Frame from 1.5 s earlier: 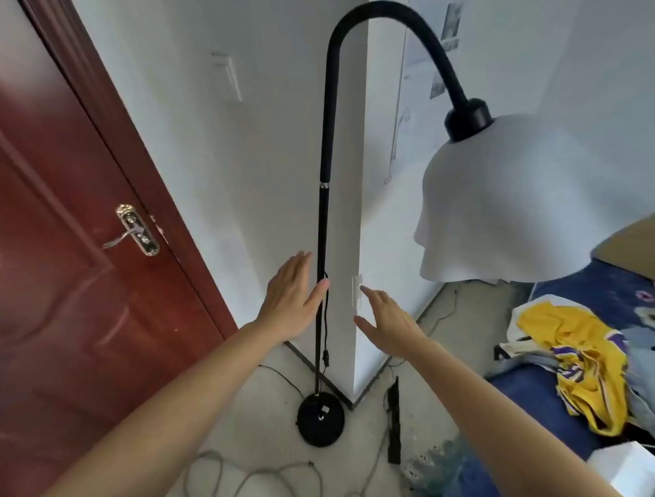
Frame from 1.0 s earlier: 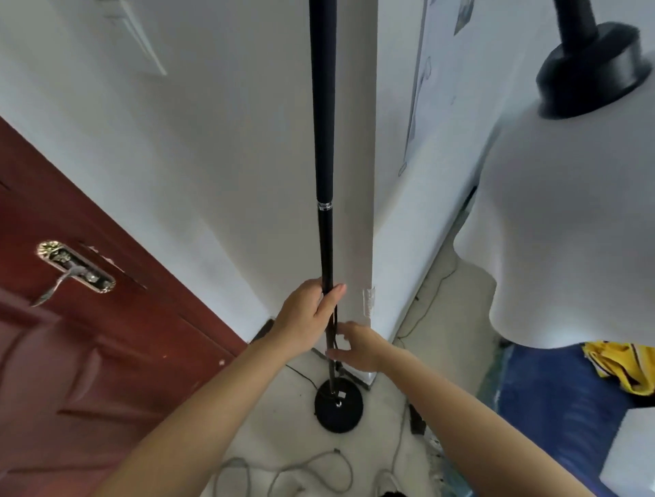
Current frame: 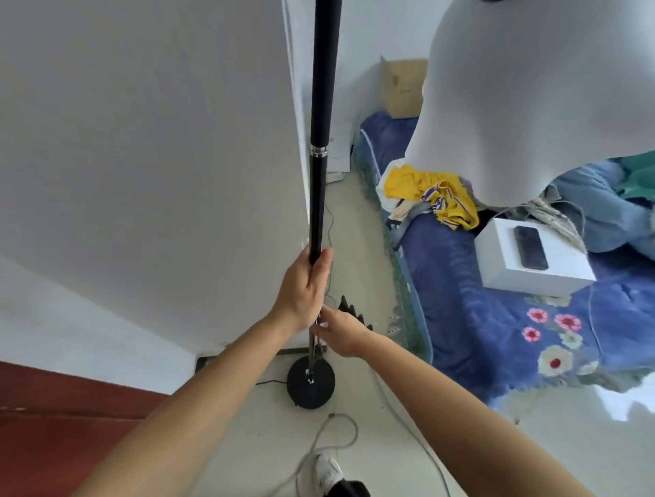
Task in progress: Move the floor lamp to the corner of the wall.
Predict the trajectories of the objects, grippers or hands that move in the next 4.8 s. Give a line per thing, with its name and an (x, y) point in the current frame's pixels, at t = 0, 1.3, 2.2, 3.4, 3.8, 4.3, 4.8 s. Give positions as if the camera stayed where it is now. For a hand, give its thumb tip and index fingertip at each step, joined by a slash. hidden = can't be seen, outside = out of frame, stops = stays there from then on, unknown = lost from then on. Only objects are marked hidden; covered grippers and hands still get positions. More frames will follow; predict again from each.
black lamp power cord: (320, 350) outside outside outside outside outside outside
right hand: (311, 326)/(311, 319) outside outside outside outside outside outside

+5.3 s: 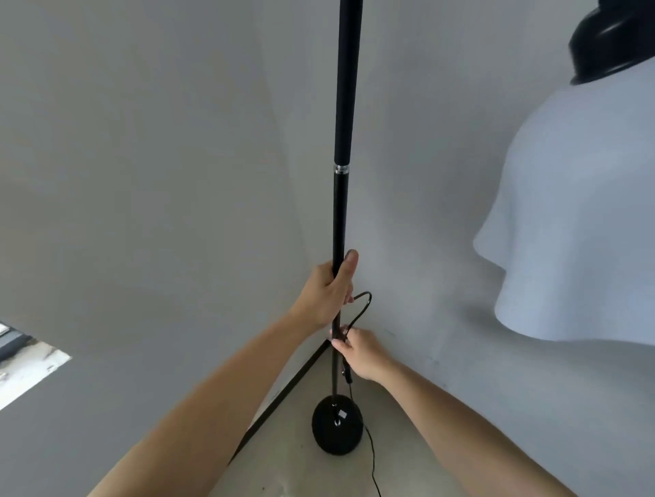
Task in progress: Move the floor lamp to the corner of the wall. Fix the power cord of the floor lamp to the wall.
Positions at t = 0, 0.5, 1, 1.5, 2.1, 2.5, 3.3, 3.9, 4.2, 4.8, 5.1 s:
black floor lamp with white shade: (339, 231) (294, 206) (294, 205) (307, 227) stops
black lamp power cord: (350, 387) (345, 350) (359, 353) (370, 378) (395, 381) (403, 391) (389, 368) (401, 382) (401, 386) (378, 374) (377, 374)
left hand: (358, 251)/(345, 292) (319, 228)/(314, 260) (319, 232)/(314, 254) (321, 263)/(317, 268) (366, 296)/(381, 306) (356, 281)/(360, 292) (353, 319)/(355, 326) (388, 366)/(376, 355) (391, 373)/(393, 379) (387, 384)/(386, 382) (391, 387)/(393, 392)
right hand: (336, 339)/(333, 340) (350, 318)/(350, 335) (358, 341)/(363, 361) (365, 362)/(364, 372) (387, 386)/(392, 404) (435, 419)/(432, 452) (435, 427)/(430, 441) (439, 443)/(426, 454) (452, 452)/(440, 457) (431, 464)/(425, 469) (422, 450)/(416, 450)

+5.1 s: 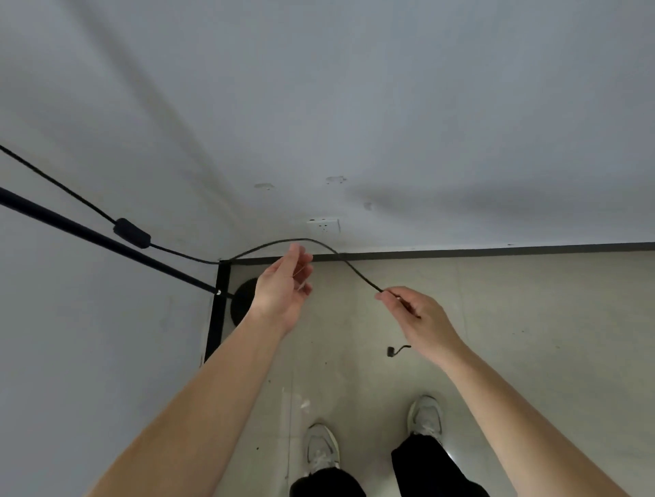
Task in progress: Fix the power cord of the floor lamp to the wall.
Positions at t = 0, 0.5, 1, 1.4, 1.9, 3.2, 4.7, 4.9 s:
black lamp power cord: (266, 245) (260, 247) (221, 224) (221, 229) (222, 224) (242, 211) (257, 210) (255, 208)
left hand: (299, 247)/(306, 252) (312, 237)/(315, 236) (243, 212)/(247, 213) (262, 203)/(265, 202) (252, 189)/(258, 190) (303, 194)/(303, 196) (323, 182)/(325, 180) (326, 182)/(326, 181)
right hand: (386, 294)/(378, 300) (337, 238)/(335, 243) (310, 219)/(305, 224) (289, 202)/(285, 203) (269, 185)/(267, 184) (320, 211)/(316, 215) (354, 198)/(352, 197) (358, 210)/(357, 210)

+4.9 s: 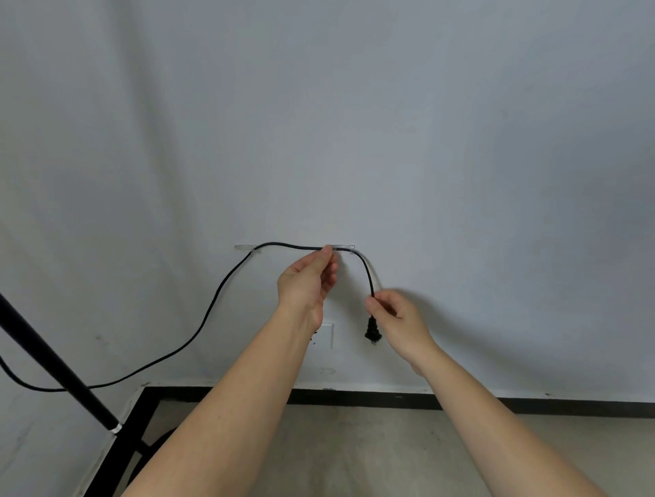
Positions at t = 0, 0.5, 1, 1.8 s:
left hand: (331, 250)/(331, 253) (371, 280)/(370, 277) (366, 287)/(366, 289) (346, 317)/(344, 308)
right hand: (368, 300)/(365, 302) (385, 322)/(378, 321) (394, 319)/(394, 323) (377, 317)/(376, 322)

